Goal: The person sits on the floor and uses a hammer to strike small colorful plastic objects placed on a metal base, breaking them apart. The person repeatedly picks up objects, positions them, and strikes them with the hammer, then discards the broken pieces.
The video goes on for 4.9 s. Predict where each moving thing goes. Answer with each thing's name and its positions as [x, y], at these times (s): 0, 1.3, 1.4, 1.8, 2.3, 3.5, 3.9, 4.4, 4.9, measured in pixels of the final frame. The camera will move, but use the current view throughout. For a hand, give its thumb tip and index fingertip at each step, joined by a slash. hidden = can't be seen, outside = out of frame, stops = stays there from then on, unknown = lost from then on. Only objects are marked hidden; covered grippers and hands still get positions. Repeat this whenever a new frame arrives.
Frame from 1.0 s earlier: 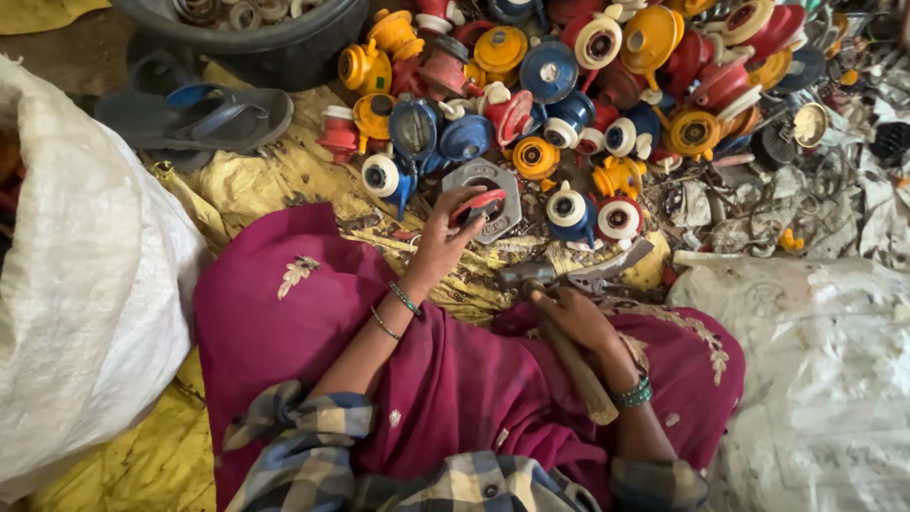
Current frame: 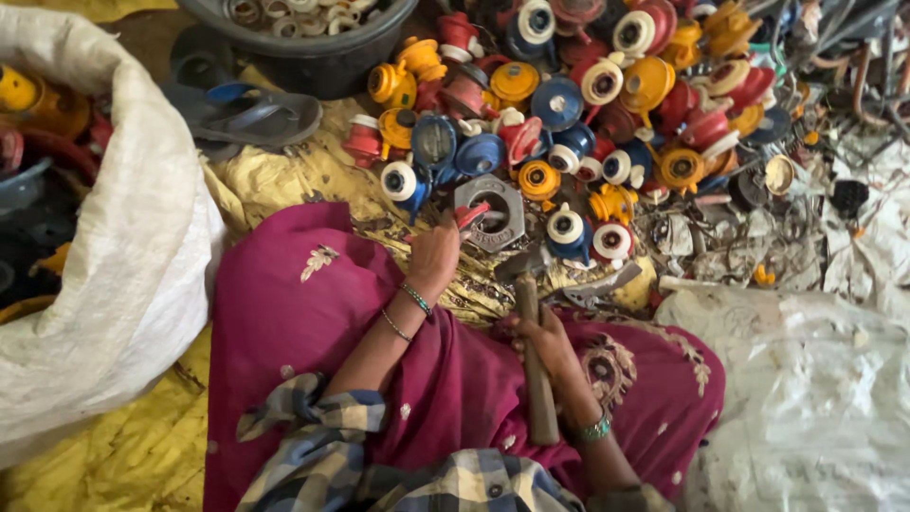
wooden-handled hammer: [532, 330] [571, 260] [569, 265] [578, 257] [572, 270] [549, 272] [522, 280] [574, 261] [635, 269]
right hand: [518, 319]/[521, 310] [537, 286]/[577, 243] [530, 287]/[569, 248] [547, 290]/[584, 250] [545, 292]/[576, 259] [530, 298]/[564, 255] [510, 293]/[540, 251] [534, 283]/[557, 260] [570, 281]/[608, 250]

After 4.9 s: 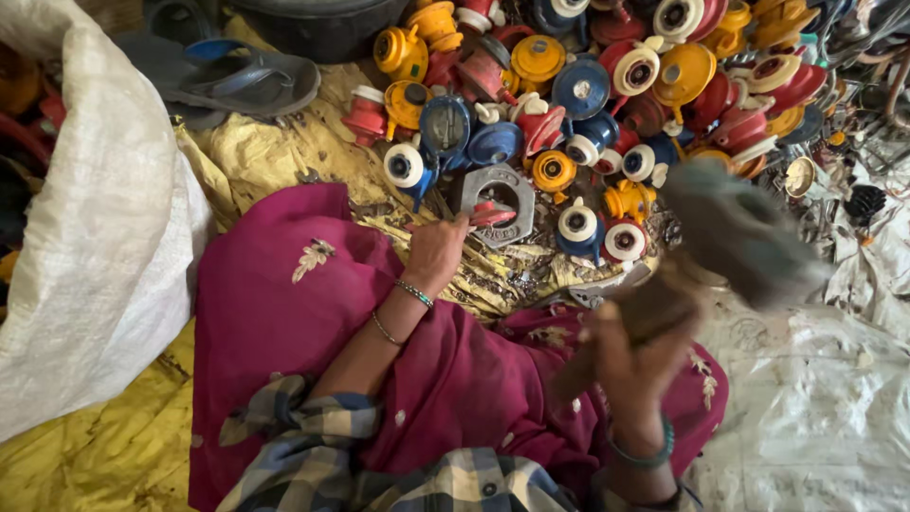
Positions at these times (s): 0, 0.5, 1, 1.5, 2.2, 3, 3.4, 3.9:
wooden-handled hammer: [665, 296] [605, 287] [540, 320] [546, 335] [549, 336] [551, 334] [675, 345] [746, 262]
red round regulator piece: [491, 215] [480, 211] [458, 193] [437, 192] [454, 214] [475, 210] stops
left hand: [459, 227]/[461, 217] [461, 223]/[453, 224] [451, 220]/[439, 221] [432, 205]/[432, 199] [441, 197]/[441, 213] [484, 238]/[473, 193] [468, 232]/[468, 191] [460, 223]/[456, 201]
right hand: [593, 302]/[637, 272] [565, 307]/[606, 274] [525, 320]/[534, 298] [540, 316]/[538, 321] [547, 315]/[538, 312] [552, 314]/[543, 315] [698, 329]/[676, 313] [739, 260]/[718, 252]

